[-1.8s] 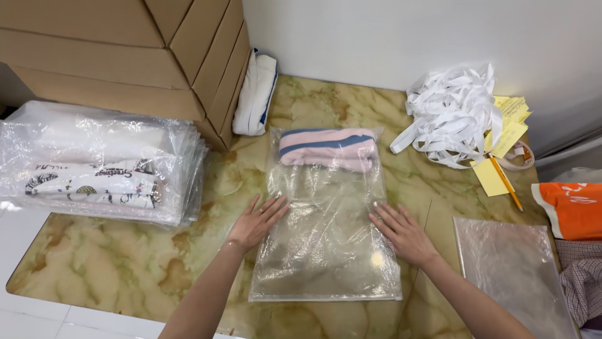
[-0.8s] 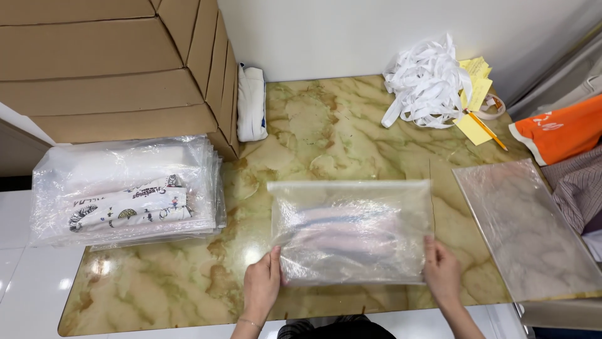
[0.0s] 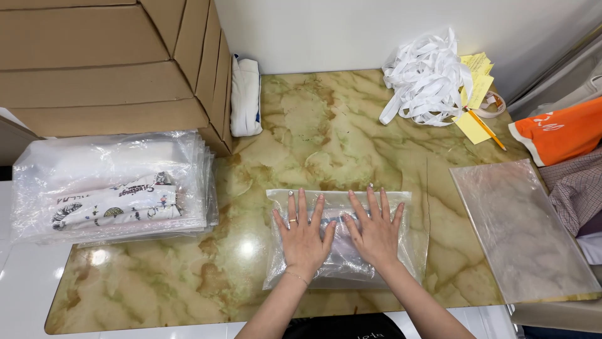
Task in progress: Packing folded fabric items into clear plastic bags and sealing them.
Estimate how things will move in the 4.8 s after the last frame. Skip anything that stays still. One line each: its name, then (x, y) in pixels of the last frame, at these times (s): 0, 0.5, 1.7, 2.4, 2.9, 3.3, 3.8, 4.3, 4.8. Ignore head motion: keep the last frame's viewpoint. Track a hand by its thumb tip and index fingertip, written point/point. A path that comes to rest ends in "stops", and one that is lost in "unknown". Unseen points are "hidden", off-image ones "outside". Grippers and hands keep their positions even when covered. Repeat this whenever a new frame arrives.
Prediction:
bagged blue and pink garment: (344, 237) (343, 238) (337, 257) (336, 264) (340, 268) (340, 268) (340, 268) (341, 262) (340, 251)
left hand: (335, 222)/(322, 197) (334, 214)/(318, 195) (296, 321)/(283, 273) (333, 257)/(325, 227) (336, 264)/(330, 232) (335, 265)/(330, 236) (335, 271)/(319, 241) (317, 292)/(290, 262) (296, 254)/(292, 249)
right hand: (344, 217)/(348, 194) (349, 210)/(351, 194) (400, 269)/(394, 260) (330, 255)/(329, 230) (338, 260)/(335, 237) (336, 261)/(334, 239) (342, 264)/(338, 240) (371, 268)/(383, 227) (376, 231)/(390, 223)

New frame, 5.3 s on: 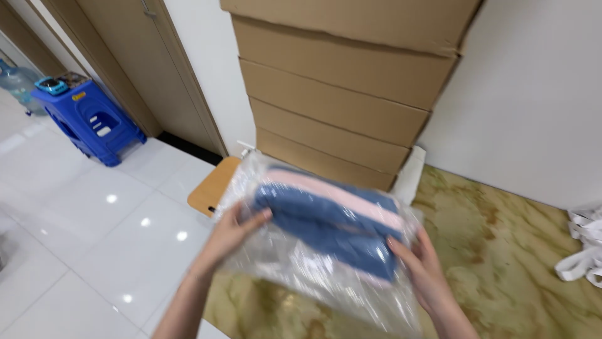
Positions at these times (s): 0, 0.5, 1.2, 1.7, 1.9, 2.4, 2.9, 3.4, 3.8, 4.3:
bagged blue and pink garment: (325, 237) (287, 191) (287, 197) (279, 187) stops
left hand: (270, 211)/(268, 203) (266, 170)/(241, 140) (282, 190)/(266, 155) outside outside outside/(450, 337) outside outside outside (496, 307)/(512, 311)
right hand: (391, 243)/(395, 218) (306, 177)/(326, 149) (312, 212)/(321, 186) outside outside outside outside outside outside outside

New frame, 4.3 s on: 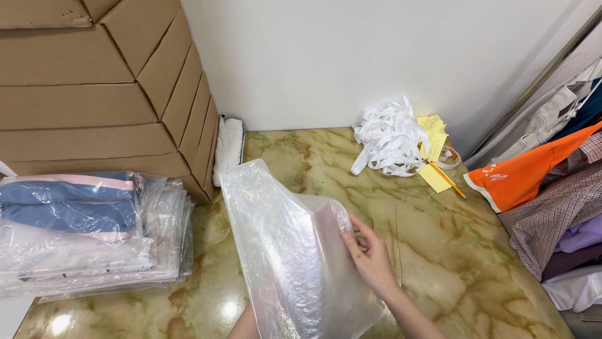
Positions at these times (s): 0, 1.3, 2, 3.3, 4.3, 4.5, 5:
clear plastic zip bag: (301, 259) (321, 260) (369, 241) (351, 264) (318, 293) (316, 291) (304, 263)
left hand: (318, 221)/(331, 217) (325, 220)/(330, 217) (337, 185)/(336, 186) (252, 186)/(249, 197) (377, 208)/(380, 208) (376, 203)/(377, 205) (323, 159)/(326, 159)
right hand: (343, 236)/(348, 212) (375, 237)/(377, 224) (402, 176)/(407, 178) (444, 179)/(447, 187) (381, 208)/(379, 209) (381, 203)/(377, 208) (394, 278)/(395, 291)

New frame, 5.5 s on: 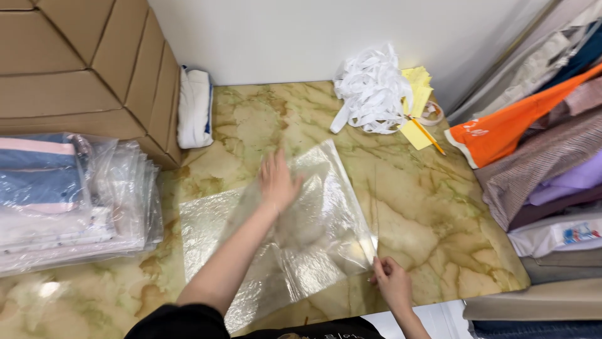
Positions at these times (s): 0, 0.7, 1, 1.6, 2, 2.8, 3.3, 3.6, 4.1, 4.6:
clear plastic zip bag: (275, 240) (272, 232) (269, 224) (269, 224) (269, 224) (266, 246) (267, 246) (272, 242) (270, 243) (274, 241)
folded white garment with blue trim: (195, 107) (195, 107) (192, 109) (219, 147) (337, 233) (412, 258) (397, 255) (404, 252) stops
left hand: (300, 175)/(279, 149) (239, 249)/(230, 227) (223, 228)/(226, 228) (195, 174)/(206, 180) (335, 203)/(326, 204) (362, 217)/(341, 223) (345, 224)/(344, 231) (352, 246)/(351, 236) (368, 269)/(368, 265) (379, 260)/(378, 252)
right hand: (375, 260)/(377, 275) (265, 172)/(272, 163) (196, 121)/(226, 127) (229, 163)/(234, 168) (336, 241)/(344, 225) (414, 247)/(416, 245) (396, 237)/(392, 235) (398, 227)/(415, 226) (373, 280)/(376, 273) (379, 261)/(377, 264)

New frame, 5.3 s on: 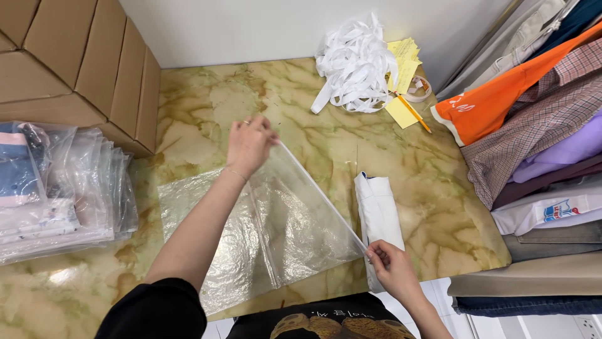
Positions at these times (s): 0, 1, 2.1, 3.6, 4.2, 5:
clear plastic zip bag: (259, 231) (254, 231) (238, 266) (303, 184) (300, 201) (299, 217)
folded white garment with blue trim: (379, 228) (378, 240) (367, 297) (307, 202) (305, 209) (278, 195)
left hand: (277, 140)/(276, 139) (344, 204)/(335, 198) (328, 281)/(320, 280) (291, 220)/(297, 196) (283, 289)/(292, 257) (258, 293)/(246, 283)
right hand: (368, 253)/(369, 258) (369, 238)/(377, 237) (350, 293)/(343, 282) (314, 200)/(311, 183) (313, 198)/(303, 204) (277, 199)/(283, 200)

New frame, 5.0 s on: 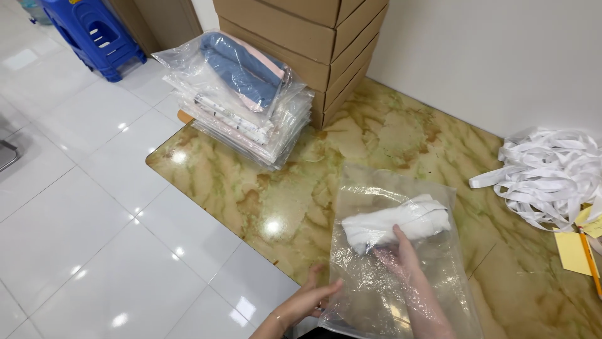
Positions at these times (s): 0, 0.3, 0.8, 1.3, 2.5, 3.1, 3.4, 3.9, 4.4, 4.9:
clear plastic zip bag: (400, 254) (399, 251) (396, 256) (392, 256) (385, 262) (388, 258) (389, 256) (403, 250) (395, 263) (395, 263)
folded white garment with blue trim: (395, 223) (400, 189) (395, 186) stops
left hand: (342, 280)/(326, 265) (341, 288)/(345, 294) (335, 300)/(339, 301) (330, 330)/(329, 328) outside outside outside (343, 301)/(336, 298) (302, 260)/(303, 257) (335, 272)/(361, 247)
right hand: (394, 226)/(392, 230) (396, 186)/(399, 189) (464, 264)/(428, 252) (343, 333)/(335, 333) outside outside outside outside (481, 331)/(502, 308) (471, 303)/(454, 275)

